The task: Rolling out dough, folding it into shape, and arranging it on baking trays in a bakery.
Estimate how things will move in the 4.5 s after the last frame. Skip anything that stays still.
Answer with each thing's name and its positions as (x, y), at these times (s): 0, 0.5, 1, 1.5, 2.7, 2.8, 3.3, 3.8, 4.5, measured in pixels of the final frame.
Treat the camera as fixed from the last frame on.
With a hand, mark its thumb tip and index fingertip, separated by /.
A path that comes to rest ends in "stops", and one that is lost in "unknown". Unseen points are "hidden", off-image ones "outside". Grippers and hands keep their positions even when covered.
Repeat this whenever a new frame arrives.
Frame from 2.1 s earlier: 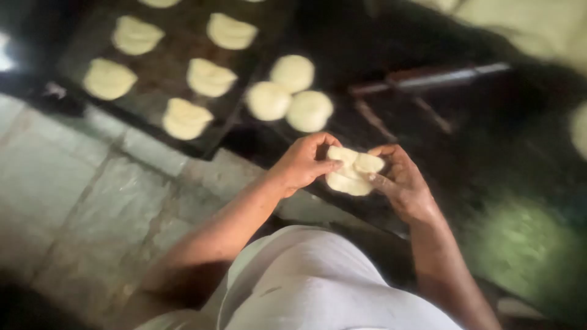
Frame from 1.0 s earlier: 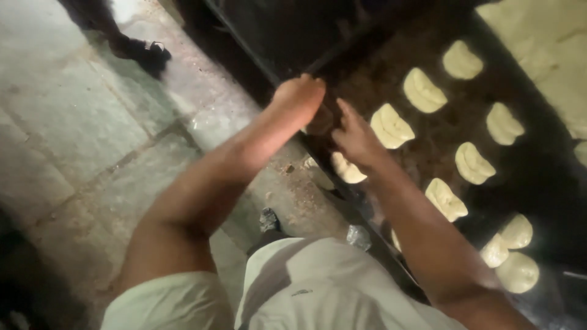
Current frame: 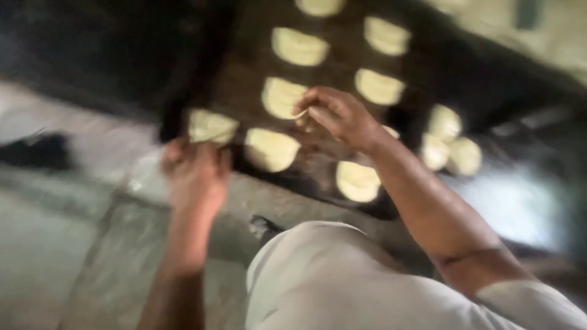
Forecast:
pale dough piece: (463, 156) (458, 156) (583, 214) (532, 206) (553, 196) (556, 196) (553, 202) stops
dark wooden rolling pin: (540, 116) (540, 116) (540, 116) (560, 111) (564, 120) (562, 119) (554, 130) (548, 169) (549, 171)
left hand: (225, 154)/(214, 147) (390, 151)/(391, 138) (552, 182)/(555, 167) (535, 138)/(536, 110) (534, 137)/(541, 111) (535, 136)/(541, 111) (547, 144)/(549, 120) (565, 162)/(548, 148) (565, 163)/(549, 145)
right hand: (308, 111)/(299, 110) (483, 143)/(486, 136) outside (540, 206)/(566, 182) (539, 216)/(547, 193) (557, 213)/(553, 192) (547, 233)/(551, 211) outside outside

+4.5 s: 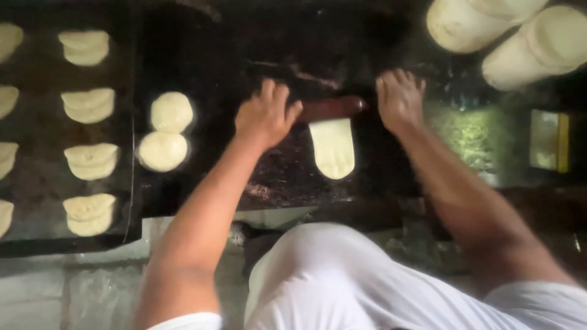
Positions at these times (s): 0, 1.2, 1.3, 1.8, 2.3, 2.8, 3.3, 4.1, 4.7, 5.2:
pale dough piece: (333, 145) (328, 147) (327, 152) (331, 156) (336, 161) (280, 169) (19, 196) outside outside outside
pale dough piece: (172, 112) (172, 112) (172, 112) (172, 112) (172, 112) (172, 112) (172, 112) (172, 112) (172, 112) (175, 100)
dark wooden rolling pin: (330, 108) (259, 71) (262, 71) (267, 66) stops
left hand: (300, 102)/(283, 88) (243, 109)/(219, 85) (244, 110)/(220, 86) (251, 100)/(230, 74) (327, 161)/(319, 147) (266, 172)/(259, 160) (9, 202)/(0, 186) outside outside (61, 213)/(58, 212)
right hand: (381, 81)/(382, 82) (325, 118)/(309, 102) (329, 124)/(314, 108) (321, 184)/(325, 155) (341, 157)/(344, 138) (293, 167)/(294, 150) (15, 198)/(21, 176) outside (115, 179)/(120, 170) (165, 112)/(172, 83)

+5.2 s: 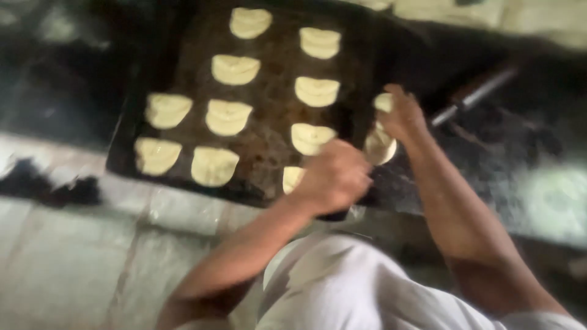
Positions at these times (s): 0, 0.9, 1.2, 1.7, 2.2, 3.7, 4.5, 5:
pale dough piece: (385, 104) (550, 182) (500, 175) (545, 172) (540, 170) (542, 177) stops
dark wooden rolling pin: (477, 94) (493, 81) (494, 77) (492, 77) (495, 77) (529, 176) (518, 162) (494, 154)
left hand: (366, 180)/(361, 178) (489, 110)/(484, 81) (476, 104)/(478, 75) (474, 102)/(473, 73) (475, 102)/(476, 72) (541, 173)/(522, 155) (536, 155)/(507, 133) (489, 178)/(482, 152)
right hand: (375, 112)/(391, 88) outside (494, 173)/(522, 146) (565, 170)/outside (519, 191)/(529, 164) outside outside outside

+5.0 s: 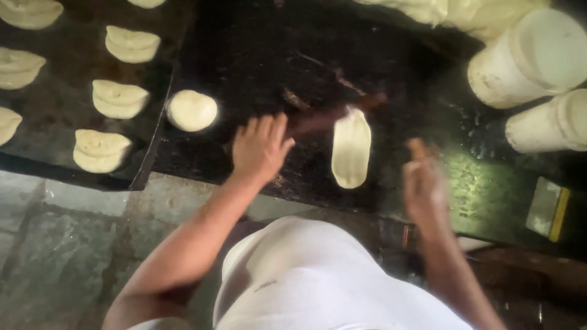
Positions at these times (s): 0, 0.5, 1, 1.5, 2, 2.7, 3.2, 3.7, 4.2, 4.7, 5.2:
pale dough piece: (351, 148) (352, 147) (345, 159) (348, 160) (353, 165) (245, 145) (13, 31) (23, 10) outside outside outside
pale dough piece: (193, 110) (193, 110) (193, 110) (193, 110) (193, 110) (193, 110) (193, 110) (193, 110) (195, 104) (198, 99) (407, 153)
dark wooden rolling pin: (312, 122) (298, 69) (305, 58) (311, 53) (320, 59) stops
left hand: (294, 146)/(286, 117) (284, 93)/(268, 66) (284, 85)/(269, 56) (293, 76)/(281, 45) (350, 164)/(345, 145) (225, 138)/(223, 123) outside outside outside outside (194, 127)/(195, 110)
right hand: (411, 167)/(417, 145) (351, 170)/(346, 147) (357, 151)/(351, 143) (325, 184)/(339, 154) (364, 159)/(372, 144) (249, 143)/(249, 122) outside outside (43, 48)/(46, 40) (193, 108)/(213, 88) (355, 152)/(369, 131)

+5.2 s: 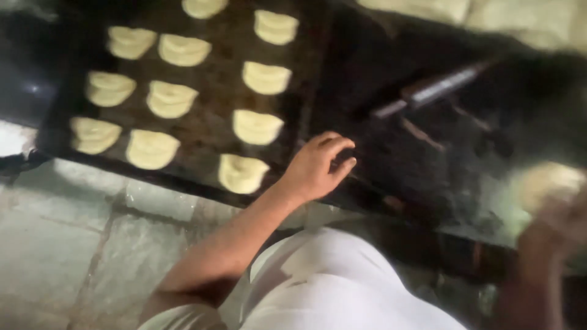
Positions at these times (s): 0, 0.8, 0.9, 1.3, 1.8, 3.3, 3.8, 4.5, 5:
pale dough piece: (548, 188) (429, 174) (432, 175) (408, 176) (467, 169) (465, 169) (466, 162) stops
dark wooden rolling pin: (438, 87) (438, 87) (438, 87) (438, 87) (438, 87) (449, 87) (475, 134) (471, 142) (457, 199)
left hand: (351, 160)/(349, 144) (394, 156)/(382, 132) (392, 156)/(379, 134) (387, 157)/(376, 136) (387, 157)/(378, 137) (435, 107)/(424, 85) (478, 119)/(469, 97) (466, 131)/(450, 113) (436, 204)/(453, 176)
right hand: (477, 181)/(494, 161) (426, 174)/(454, 139) (451, 173)/(467, 146) (407, 169)/(425, 146) (472, 163)/(501, 145) (451, 205)/(465, 179) (548, 148)/(545, 149) (543, 146)/(546, 144) (519, 221)/(515, 213)

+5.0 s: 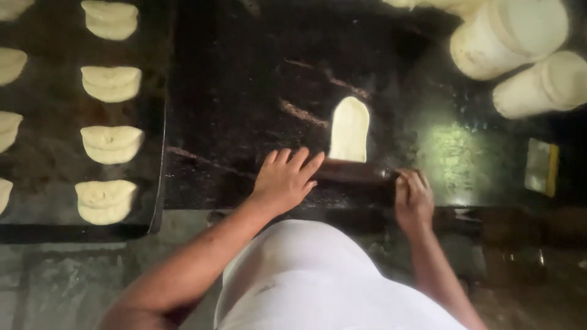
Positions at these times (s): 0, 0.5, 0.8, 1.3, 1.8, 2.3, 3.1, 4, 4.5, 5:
pale dough piece: (349, 133) (349, 133) (349, 133) (349, 133) (349, 133) (349, 133) (351, 132) (348, 146) (349, 149) (342, 164)
dark wooden rolling pin: (347, 171) (348, 153) (351, 107) (357, 86) (355, 79) (345, 157) (272, 91) (274, 89) (286, 78) (286, 78)
left hand: (316, 185)/(323, 154) (329, 163)/(326, 132) (340, 67)/(329, 29) (347, 67)/(317, 73) (345, 57)/(324, 58) (321, 169)/(329, 139) (261, 118)/(241, 94) (264, 115)/(242, 91) (332, 127)/(326, 103) (338, 155)/(331, 148)
right hand: (402, 180)/(399, 173) (399, 147)/(403, 144) (410, 83)/(431, 57) (408, 61)/(414, 85) (419, 44)/(414, 72) (404, 166)/(402, 152) (356, 122)/(355, 109) (335, 169)/(341, 141) (371, 137)/(373, 120) (351, 169)/(355, 149)

